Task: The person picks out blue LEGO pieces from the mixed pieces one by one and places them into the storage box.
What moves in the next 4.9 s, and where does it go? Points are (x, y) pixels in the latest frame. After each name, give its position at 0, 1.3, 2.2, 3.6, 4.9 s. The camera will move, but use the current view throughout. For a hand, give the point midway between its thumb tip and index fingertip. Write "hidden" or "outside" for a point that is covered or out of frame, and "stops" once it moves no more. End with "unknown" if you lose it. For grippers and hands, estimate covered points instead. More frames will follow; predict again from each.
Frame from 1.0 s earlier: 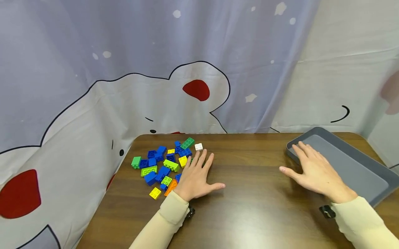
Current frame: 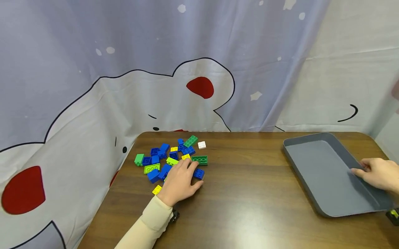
gray storage tray: (334, 174) (259, 197) stops
blue square brick: (199, 174) (201, 174) (230, 171) (248, 185) (257, 193)
left hand: (199, 172) (201, 172) (232, 172) (248, 185) (223, 174)
right hand: (352, 169) (282, 194) (277, 175) stops

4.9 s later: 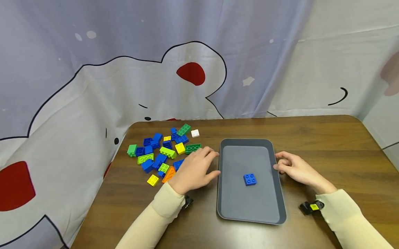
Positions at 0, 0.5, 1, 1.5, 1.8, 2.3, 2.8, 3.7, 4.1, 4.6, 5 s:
blue six-stud brick: (179, 165) (179, 165) (182, 164) (194, 164) (210, 167) (229, 176) (237, 188) (238, 193) stops
left hand: (216, 162) (189, 162) (184, 163) (196, 163) (212, 165) (231, 174) (239, 186) (218, 157) (200, 143) (184, 136) (181, 137)

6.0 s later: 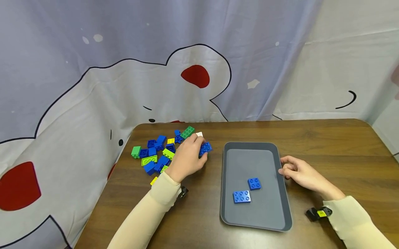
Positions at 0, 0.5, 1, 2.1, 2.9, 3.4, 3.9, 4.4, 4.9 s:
blue six-stud brick: (205, 148) (234, 172) (245, 196) (245, 215) stops
small blue brick: (163, 176) (163, 176) (163, 176) (163, 176) (163, 176) (163, 176) (163, 177) (171, 172) (205, 173)
left hand: (204, 148) (231, 170) (241, 193) (236, 200) (184, 180) (162, 175) (162, 177) (172, 172) (205, 173)

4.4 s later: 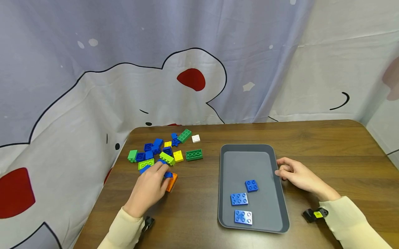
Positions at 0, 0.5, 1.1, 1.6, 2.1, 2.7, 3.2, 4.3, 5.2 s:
small blue brick: (168, 175) (202, 176) (226, 184) stops
dark blue square brick: (155, 171) (155, 171) (155, 171) (155, 171) (155, 171) hidden hidden (166, 170) (218, 194)
left hand: (170, 175) (202, 175) (226, 183) (229, 184) (207, 176) (179, 171) (161, 170) (168, 170) (219, 193)

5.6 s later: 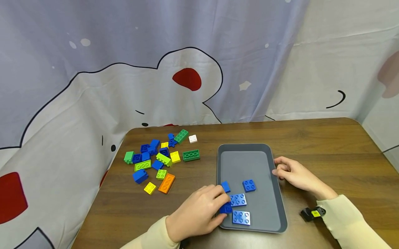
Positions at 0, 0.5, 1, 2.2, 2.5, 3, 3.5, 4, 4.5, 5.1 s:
dark blue square brick: (226, 207) (228, 218) stops
tall blue brick: (140, 176) (140, 176) (140, 176) (140, 176) (140, 176) (140, 175) (160, 171) (190, 171) (214, 183) (229, 203)
left hand: (226, 207) (231, 206) (209, 191) (153, 171) (144, 171) (141, 171) (162, 167) (193, 168) (217, 180) (234, 200)

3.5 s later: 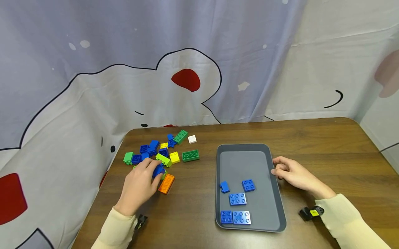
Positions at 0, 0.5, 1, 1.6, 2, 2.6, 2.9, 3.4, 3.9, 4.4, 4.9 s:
tall blue brick: (159, 171) (190, 171) (213, 183) (228, 203) stops
dark blue square brick: (164, 153) (164, 153) (164, 153) (164, 153) (164, 153) (164, 153) (164, 152) (164, 151) (164, 150) (164, 150) (186, 153)
left hand: (161, 167) (193, 168) (216, 180) (233, 199) (225, 188) (198, 160) (185, 152) (168, 146) (165, 148) (166, 147) (187, 152)

